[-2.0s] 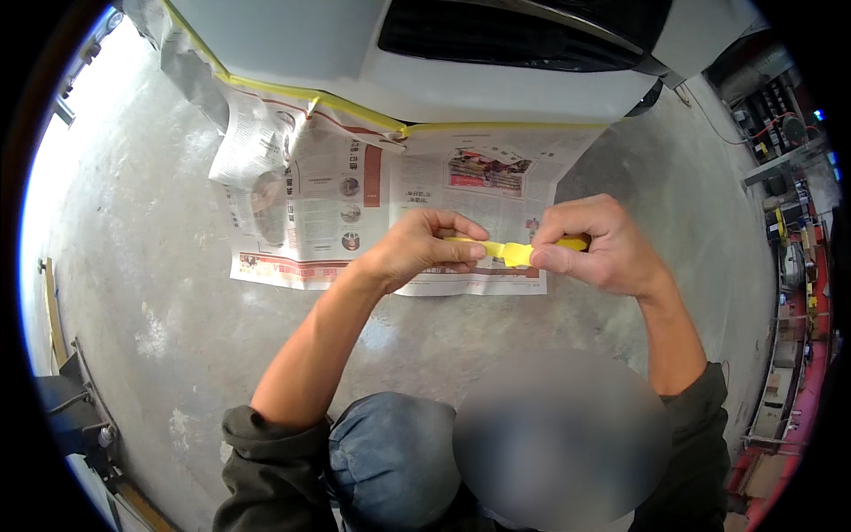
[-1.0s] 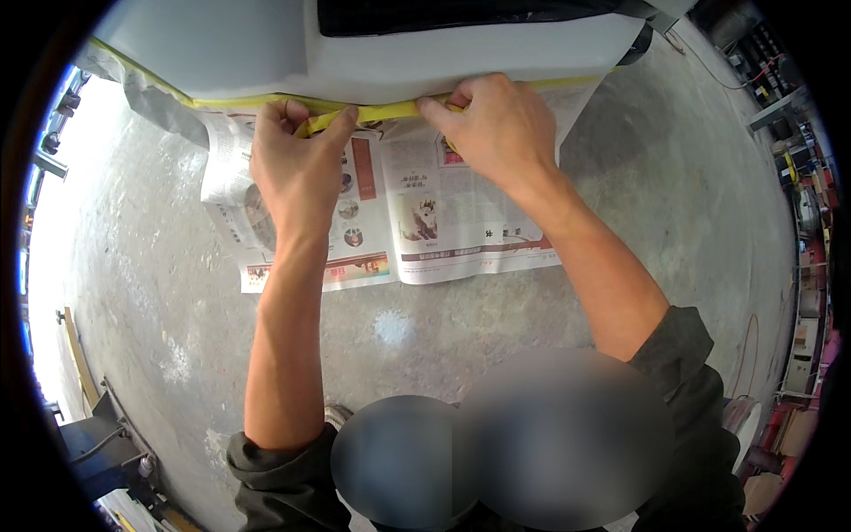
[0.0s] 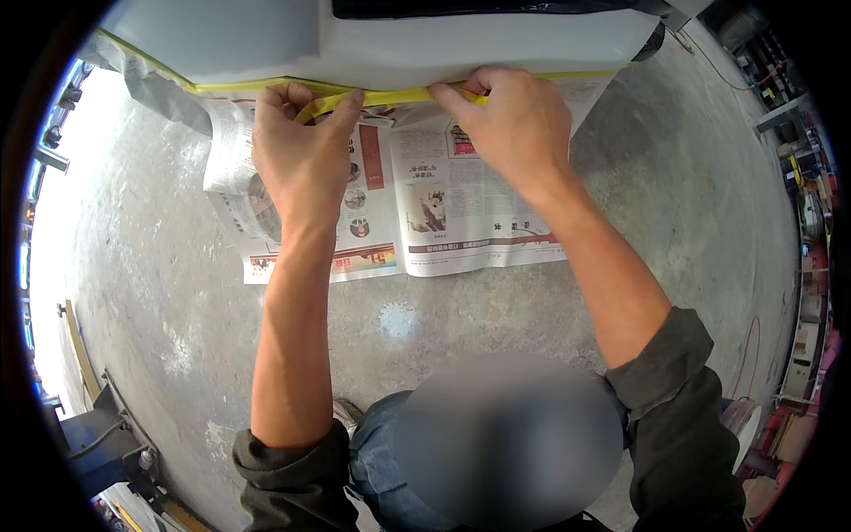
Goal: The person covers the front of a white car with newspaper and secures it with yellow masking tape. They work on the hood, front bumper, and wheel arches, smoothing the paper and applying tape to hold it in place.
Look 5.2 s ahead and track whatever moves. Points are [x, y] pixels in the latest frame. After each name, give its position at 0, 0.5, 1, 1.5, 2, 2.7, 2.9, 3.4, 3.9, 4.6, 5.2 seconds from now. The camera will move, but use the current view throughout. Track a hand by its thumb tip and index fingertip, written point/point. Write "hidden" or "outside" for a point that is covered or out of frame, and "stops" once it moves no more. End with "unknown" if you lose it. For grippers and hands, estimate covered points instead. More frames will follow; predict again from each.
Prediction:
yellow masking tape roll: [484, 109] [481, 112] [477, 108] [475, 107] [475, 105] [483, 105] [486, 106] [542, 236] [561, 235] [521, 210] [411, 208]
newspaper sheet with red borders: [392, 186] [392, 186] [392, 186] [392, 186] [392, 186] [392, 186] [392, 186] [392, 186] [392, 186] [386, 195] [374, 180]
left hand: [356, 93]/[317, 104] [349, 96]/[288, 93] [360, 136]/[376, 92] [367, 140]/[385, 94] [374, 142]/[397, 97] [393, 144]/[424, 90] [390, 143]/[428, 88] [386, 141]/[437, 84] [235, 168]/[254, 112] [265, 146]/[265, 141] [237, 121]/[236, 120]
right hand: [437, 92]/[472, 103] [439, 93]/[473, 101] [441, 96]/[469, 103] [439, 93]/[470, 106] [440, 97]/[466, 101] [444, 91]/[473, 97] [462, 90]/[472, 96] [552, 199]/[538, 209] [560, 208]/[546, 213] [527, 200]/[512, 193] [409, 207]/[408, 201]

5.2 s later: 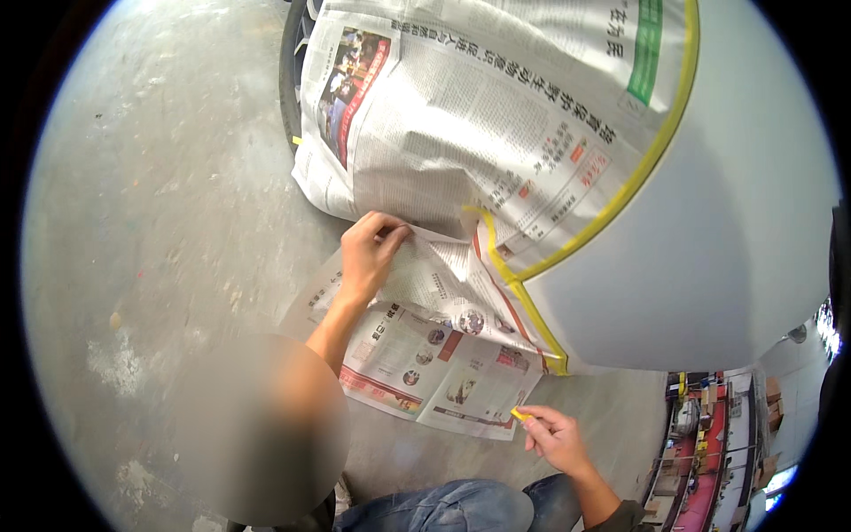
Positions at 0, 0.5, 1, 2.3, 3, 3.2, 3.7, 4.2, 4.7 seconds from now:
yellow masking tape roll: [524, 419] [497, 378] [453, 348] [452, 339] [418, 283] [422, 286] [422, 284] [435, 287] [459, 317]
newspaper sheet with red borders: [432, 343] [430, 340] [413, 320] [410, 316] [405, 315] [410, 320] [418, 314] stops
left hand: [404, 232]/[401, 225] [372, 283]/[376, 247] [383, 252]/[370, 263] [431, 217]/[426, 208] [375, 233]/[364, 227] [350, 219]/[341, 211] [358, 248]/[354, 237] [438, 227]/[446, 217] [438, 241]/[438, 236]
right hand: [528, 420]/[517, 411] [472, 399]/[465, 369] [444, 334]/[467, 294] [448, 323]/[466, 277] [423, 249]/[464, 218] [426, 256]/[466, 223] [424, 259]/[466, 222] [442, 293]/[455, 263] [458, 305]/[456, 293]

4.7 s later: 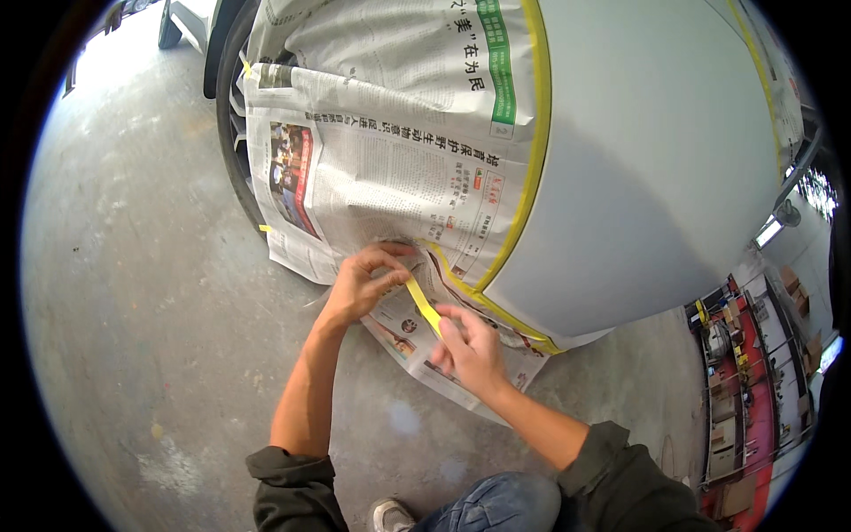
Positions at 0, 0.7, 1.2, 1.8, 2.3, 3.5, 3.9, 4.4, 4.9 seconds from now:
yellow masking tape roll: [444, 334] [473, 340] [474, 335] [501, 393] [486, 390] [413, 243] [403, 245] [452, 366] [518, 417]
newspaper sheet with red borders: [420, 339] [430, 342] [439, 345] [439, 345] [438, 329] [446, 334] stops
left hand: [408, 277]/[406, 273] [413, 244]/[404, 239] [437, 269]/[426, 270] [468, 305]/[434, 278] [372, 229]/[377, 235] [339, 243]/[339, 249] [380, 231]/[375, 242] [390, 229]/[377, 236] [355, 223]/[355, 239]
right hand: [439, 324]/[437, 314] [466, 326]/[457, 333] [469, 319]/[459, 329] [512, 369]/[498, 372] [489, 385]/[476, 372] [395, 232]/[409, 238] [391, 241]/[403, 249] [442, 332]/[442, 346] [518, 402]/[509, 407]

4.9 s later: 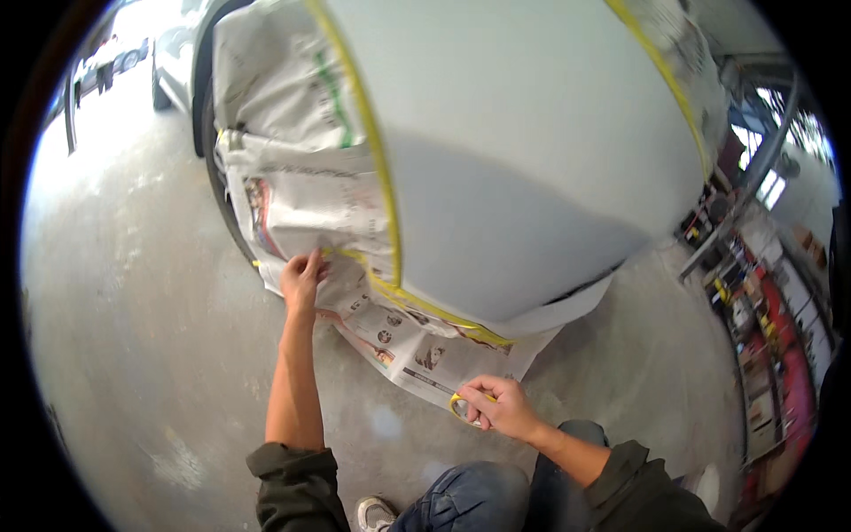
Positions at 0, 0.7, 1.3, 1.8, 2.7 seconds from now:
yellow masking tape roll: [468, 407] [568, 399] [604, 423] hidden outside
left hand: [317, 247]/[321, 261] [523, 361]/[521, 358] [554, 422]/[547, 417] [753, 489]/[724, 498] [738, 229]/[712, 240]
right hand: [463, 392]/[460, 398] [573, 400]/[563, 369] [606, 421]/[596, 417] unknown

